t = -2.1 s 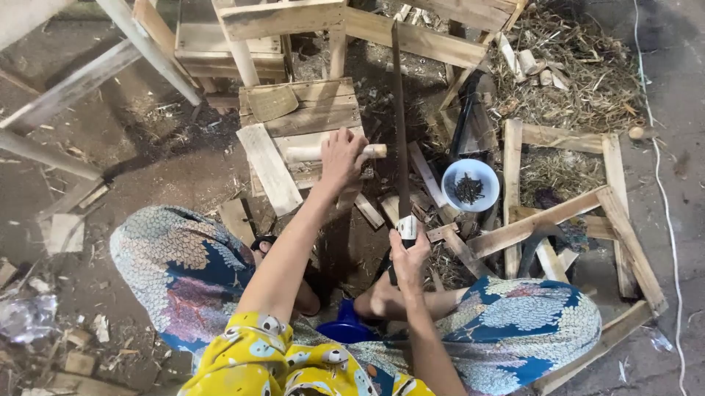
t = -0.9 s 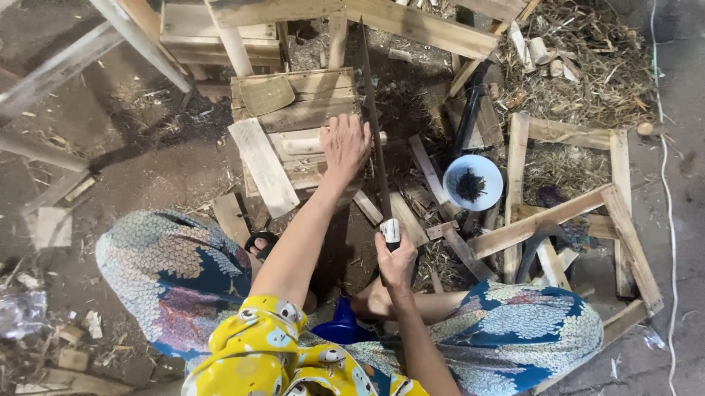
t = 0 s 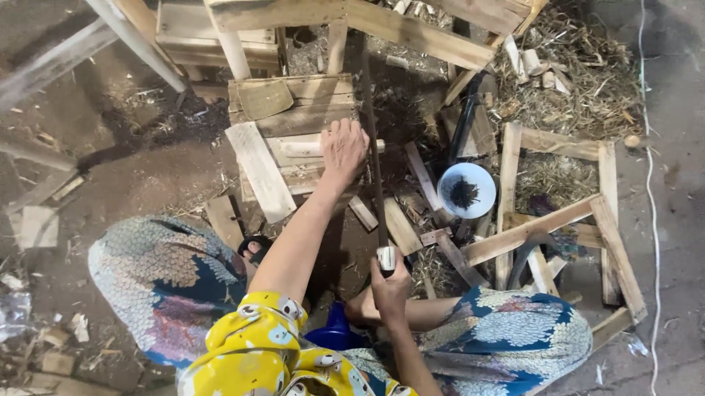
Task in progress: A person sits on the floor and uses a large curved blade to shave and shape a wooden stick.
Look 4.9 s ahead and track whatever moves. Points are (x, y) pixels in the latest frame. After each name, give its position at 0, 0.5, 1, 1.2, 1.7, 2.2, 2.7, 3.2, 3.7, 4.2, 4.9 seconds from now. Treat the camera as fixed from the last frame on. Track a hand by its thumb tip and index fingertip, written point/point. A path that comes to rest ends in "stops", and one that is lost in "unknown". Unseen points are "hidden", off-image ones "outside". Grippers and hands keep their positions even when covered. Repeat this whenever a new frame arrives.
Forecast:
long hand saw with black and white handle: (378, 179) (378, 171) (377, 153) (379, 183) (380, 190) (378, 171) (376, 165) (378, 170) (379, 190) (383, 201) (384, 203)
right hand: (371, 262)/(384, 250) (368, 247)/(385, 237) (372, 226)/(390, 212) (371, 267)/(389, 255) (371, 274)/(388, 254) (366, 248)/(385, 232) (376, 239)/(383, 228) (377, 250)/(396, 233) (381, 276)/(391, 260) (380, 285)/(390, 271) (384, 288)/(394, 268)

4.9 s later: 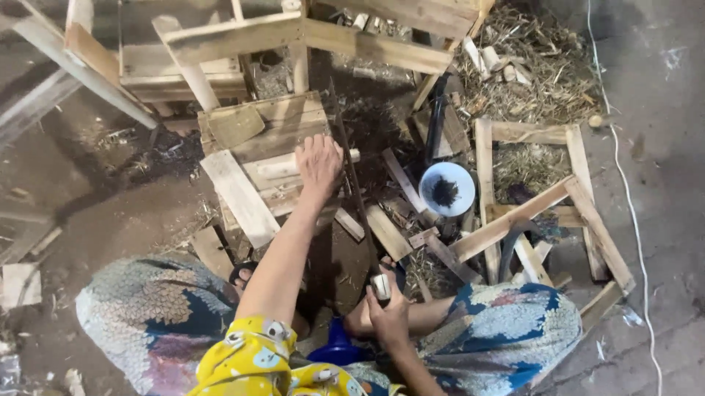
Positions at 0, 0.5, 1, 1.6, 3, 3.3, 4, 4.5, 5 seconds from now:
long hand saw with black and white handle: (360, 209) (362, 209) (362, 209) (376, 201) (345, 159) (351, 173) (348, 168) (355, 178) (355, 173)
right hand: (369, 293)/(377, 271) (371, 291)/(378, 275) (367, 291)/(376, 274) (380, 297)/(395, 273) (353, 228)/(370, 214) (353, 247)/(364, 235) (352, 235)/(364, 222) (357, 240)/(365, 218) (356, 242)/(368, 221)

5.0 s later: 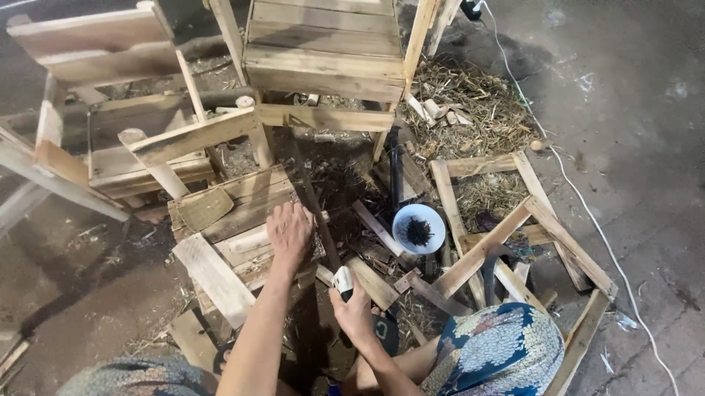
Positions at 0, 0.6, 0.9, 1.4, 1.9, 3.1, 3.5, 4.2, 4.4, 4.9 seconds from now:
long hand saw with black and white handle: (321, 225) (325, 232) (322, 241) (319, 222) (317, 215) (313, 214) (321, 226) (327, 246) (327, 251) (325, 243)
left hand: (303, 207)/(299, 217) (302, 207)/(299, 217) (293, 213)/(294, 217) (300, 205)/(296, 209) (299, 205)/(296, 210) (300, 200)/(294, 204) (298, 199)/(294, 204) (290, 193)/(287, 201) (288, 197)/(287, 207) (289, 196)/(287, 202)
right hand: (334, 292)/(342, 269) (337, 288)/(341, 265) (339, 302)/(348, 281) (332, 290)/(348, 269) (334, 283)/(342, 279) (330, 282)/(339, 264) (334, 304)/(349, 285) (349, 324)/(353, 306) (350, 335)/(357, 308) (345, 325)/(354, 302)

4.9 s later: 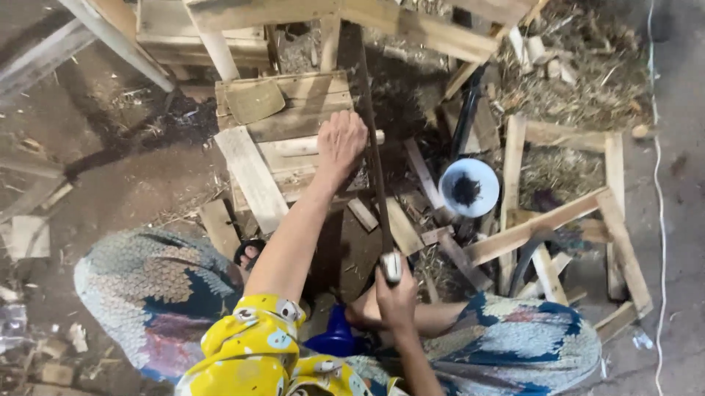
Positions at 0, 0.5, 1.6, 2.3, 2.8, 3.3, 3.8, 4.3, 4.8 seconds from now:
long hand saw with black and white handle: (379, 185) (379, 172) (376, 174) (386, 201) (376, 169) (419, 163) (405, 172) (380, 161) (375, 154)
left hand: (358, 122)/(353, 128) (361, 129)/(355, 133) (351, 120)/(351, 132) (354, 118)/(351, 129) (355, 124)/(351, 130) (368, 154)/(364, 146) (365, 144)/(359, 137) (362, 132)/(350, 136) (362, 135)/(353, 138)
right hand: (374, 271)/(388, 253) (375, 252)/(392, 237) (375, 261)/(383, 247) (385, 289)/(391, 279) (372, 252)/(387, 241) (401, 246)/(403, 248) (393, 250)/(396, 256) (372, 245)/(383, 240) (367, 232)/(381, 222)

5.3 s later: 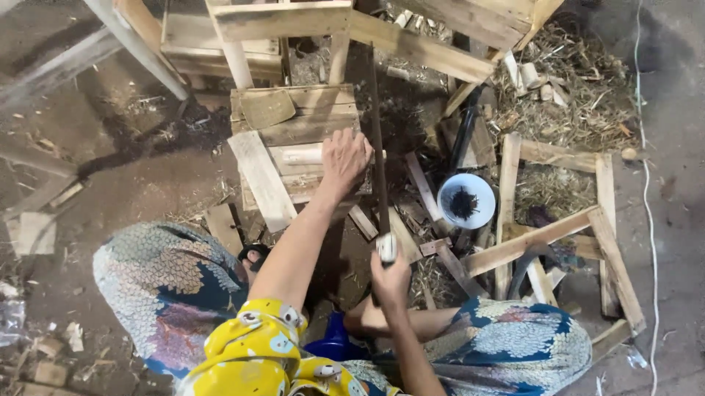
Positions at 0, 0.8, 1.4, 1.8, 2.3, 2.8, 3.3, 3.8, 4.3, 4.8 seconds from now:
long hand saw with black and white handle: (380, 176) (380, 174) (383, 189) (383, 190) (383, 168) (381, 167) (383, 194) (383, 208) (386, 193) (384, 167)
right hand: (367, 252)/(383, 243) (367, 253)/(387, 239) (369, 269)/(386, 259) (369, 274)/(387, 263) (370, 246)/(389, 233) (374, 247)/(379, 236) (370, 280)/(380, 269) (369, 297)/(382, 292) (379, 274)/(386, 267) (379, 246)/(384, 243)

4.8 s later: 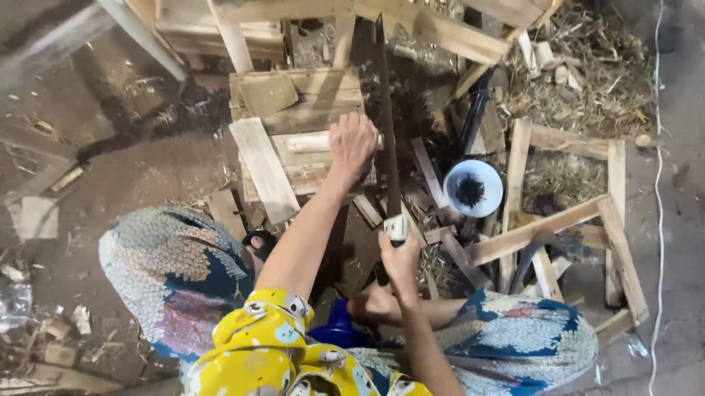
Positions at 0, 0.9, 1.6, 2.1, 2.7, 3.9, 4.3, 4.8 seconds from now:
long hand saw with black and white handle: (390, 154) (390, 155) (388, 191) (391, 190) (393, 185) (401, 194) (401, 198) (399, 184)
left hand: (365, 120)/(362, 130) (368, 120)/(364, 128) (367, 113)/(358, 124) (357, 134)/(341, 127) (345, 145)/(335, 121) (360, 140)/(350, 122) (372, 133)/(363, 134) (371, 140)/(365, 130)
right hand: (384, 234)/(388, 231) (377, 237)/(395, 226) (379, 278)/(383, 270) (379, 267)/(396, 255) (384, 258)/(390, 260) (388, 273)/(389, 266) (392, 275)/(400, 263) (392, 261)/(403, 247)

